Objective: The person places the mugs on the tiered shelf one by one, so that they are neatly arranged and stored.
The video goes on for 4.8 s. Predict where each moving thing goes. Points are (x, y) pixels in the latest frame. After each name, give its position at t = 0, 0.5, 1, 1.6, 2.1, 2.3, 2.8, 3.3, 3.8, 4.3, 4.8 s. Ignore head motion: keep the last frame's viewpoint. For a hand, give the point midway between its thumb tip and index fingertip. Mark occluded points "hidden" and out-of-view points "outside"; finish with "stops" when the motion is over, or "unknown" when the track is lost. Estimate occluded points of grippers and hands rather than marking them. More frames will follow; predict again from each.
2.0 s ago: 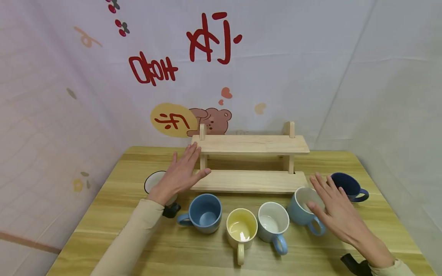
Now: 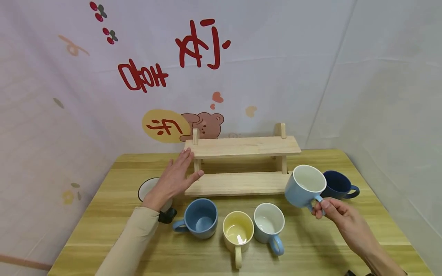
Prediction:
light blue mug with white interior: (305, 186) (304, 156) (293, 140) (280, 133) (275, 134) stops
right hand: (322, 210) (316, 180) (303, 160) (286, 146) (280, 144) (280, 144) (283, 146) (296, 164) (297, 191) (293, 224) (287, 243)

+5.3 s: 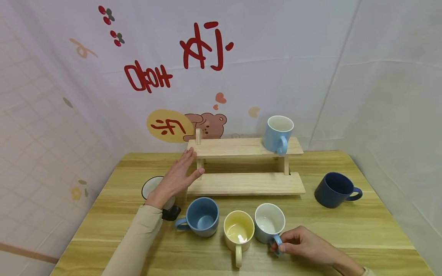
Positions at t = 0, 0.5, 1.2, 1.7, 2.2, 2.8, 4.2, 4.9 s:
light blue mug with white interior: (269, 223) (269, 220) (272, 200) (271, 187) (267, 173) (262, 153) (252, 135) (251, 135)
right hand: (279, 253) (284, 246) (288, 223) (285, 211) (279, 197) (270, 176) (250, 147) (248, 146)

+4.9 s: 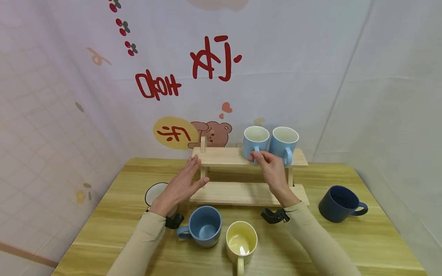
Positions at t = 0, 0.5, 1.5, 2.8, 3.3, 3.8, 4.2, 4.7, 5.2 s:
white mug with black rim and handle: (157, 195) (157, 195) (157, 195) (157, 195) (162, 201) (161, 202) (160, 192) (165, 180) (183, 163)
left hand: (203, 172) (203, 171) (166, 183) (146, 214) (149, 219) (146, 216) (143, 210) (151, 199) (172, 181)
right hand: (253, 154) (270, 165) (290, 206) stops

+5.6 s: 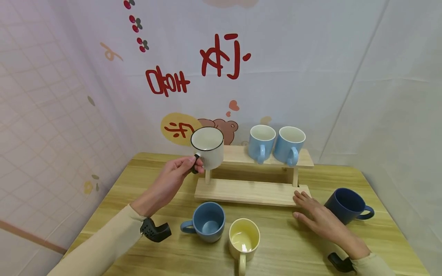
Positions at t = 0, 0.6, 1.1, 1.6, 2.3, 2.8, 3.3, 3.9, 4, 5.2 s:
white mug with black rim and handle: (208, 148) (227, 142) (231, 141) stops
left hand: (198, 163) (223, 154) (230, 152) (233, 150) (222, 151) (209, 165) (192, 179) (184, 210) (184, 212) (188, 236)

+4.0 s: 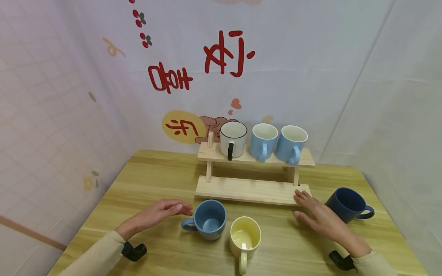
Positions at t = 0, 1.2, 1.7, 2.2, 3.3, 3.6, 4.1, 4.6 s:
steel blue mug: (210, 219) (209, 221) (212, 219) (209, 207) (216, 179) (218, 177) (220, 174) (220, 173)
left hand: (185, 210) (189, 233) (189, 232) (188, 224) (211, 198) (216, 195) (220, 193) (211, 190)

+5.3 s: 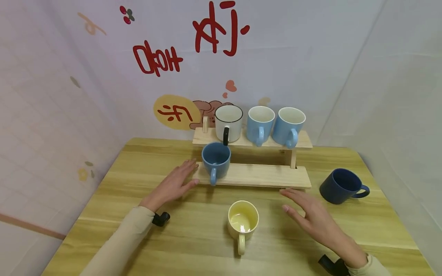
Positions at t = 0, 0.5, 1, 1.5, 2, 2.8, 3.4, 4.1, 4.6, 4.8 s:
yellow mug: (243, 221) (243, 221) (243, 221) (242, 222) (243, 217) (249, 185) (251, 167) (248, 163) (246, 163) (244, 163)
right hand: (282, 201) (268, 230) (250, 250) (240, 258) (252, 247) (255, 212) (249, 193) (244, 185) (241, 183) (240, 183)

